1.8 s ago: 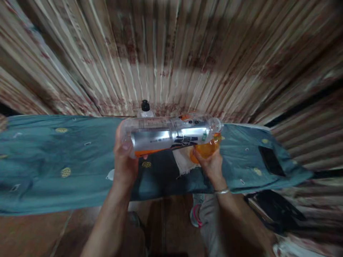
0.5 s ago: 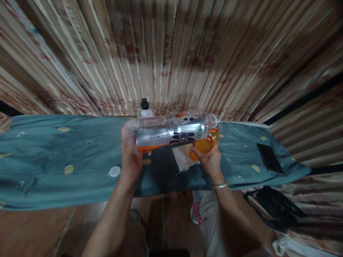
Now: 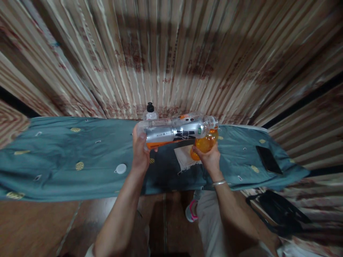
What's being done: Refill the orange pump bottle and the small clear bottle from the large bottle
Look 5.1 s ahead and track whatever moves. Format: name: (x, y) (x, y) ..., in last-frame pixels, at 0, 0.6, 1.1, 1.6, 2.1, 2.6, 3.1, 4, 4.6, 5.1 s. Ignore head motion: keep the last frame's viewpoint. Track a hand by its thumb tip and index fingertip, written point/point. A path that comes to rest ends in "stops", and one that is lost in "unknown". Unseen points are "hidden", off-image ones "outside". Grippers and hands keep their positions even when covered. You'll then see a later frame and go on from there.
large clear bottle with silver and orange label: (175, 131) (176, 130) (182, 131) (176, 134) (171, 136) (167, 136) (158, 136) (155, 136) (157, 136) (159, 137)
left hand: (144, 130)/(146, 127) (144, 130)/(149, 127) (149, 132)/(155, 132) (146, 137)/(150, 134) (139, 138)/(146, 134) (133, 138)/(144, 133) (124, 136)/(137, 135) (112, 138)/(131, 130) (128, 137)/(134, 133) (133, 140)/(132, 137)

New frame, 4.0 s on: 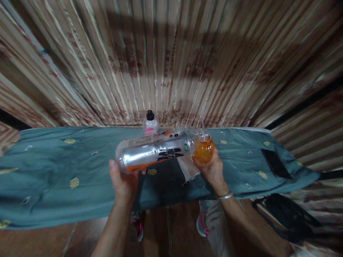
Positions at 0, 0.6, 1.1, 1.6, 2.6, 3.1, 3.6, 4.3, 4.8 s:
left hand: (110, 158)/(131, 143) (128, 152)/(134, 146) (134, 155)/(133, 150) (134, 156)/(133, 152) (129, 156)/(133, 154) (123, 153)/(130, 153) (120, 152)/(127, 146) (121, 151)/(128, 153) (124, 154)/(126, 156)

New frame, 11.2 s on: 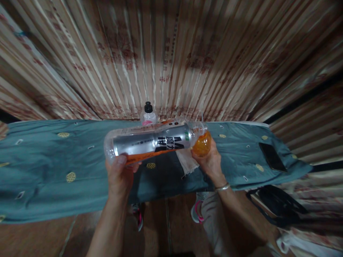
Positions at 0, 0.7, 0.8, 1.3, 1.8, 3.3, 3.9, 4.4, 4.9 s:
left hand: (128, 152)/(124, 154) (126, 152)/(120, 156) (126, 153)/(120, 157) (126, 151)/(119, 157) (125, 150)/(121, 153) (123, 149)/(122, 149) (120, 150)/(121, 152) (119, 150)/(119, 149) (118, 151)/(117, 151)

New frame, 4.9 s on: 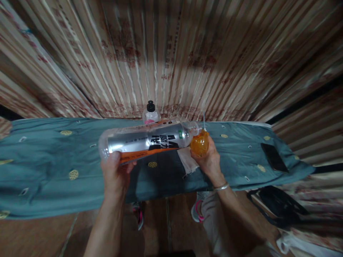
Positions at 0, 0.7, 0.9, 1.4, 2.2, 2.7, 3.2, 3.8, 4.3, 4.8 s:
large clear bottle with silver and orange label: (147, 139) (146, 139) (145, 139) (146, 140) (150, 139) (151, 137) (153, 136) (156, 133) (160, 131) (160, 131)
left hand: (120, 150)/(119, 150) (117, 149)/(118, 147) (115, 150)/(117, 149) (118, 150)/(116, 149) (122, 147)/(125, 146) (124, 145)/(128, 147) (126, 140)/(132, 147) (128, 134)/(133, 141) (132, 132)/(134, 137) (131, 132)/(132, 140)

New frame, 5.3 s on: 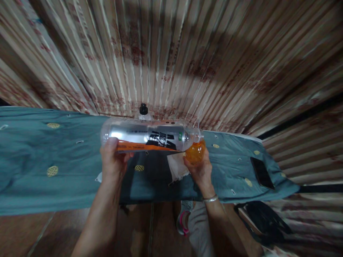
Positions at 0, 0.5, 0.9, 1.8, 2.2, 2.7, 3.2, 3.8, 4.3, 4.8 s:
left hand: (117, 134)/(122, 143) (116, 134)/(121, 136) (116, 136)/(121, 140) (119, 137)/(124, 140) (123, 137)/(127, 145) (125, 137)/(126, 137) (124, 137)/(128, 140) (126, 136)/(127, 137) (126, 137)/(126, 138) (126, 137)/(130, 141)

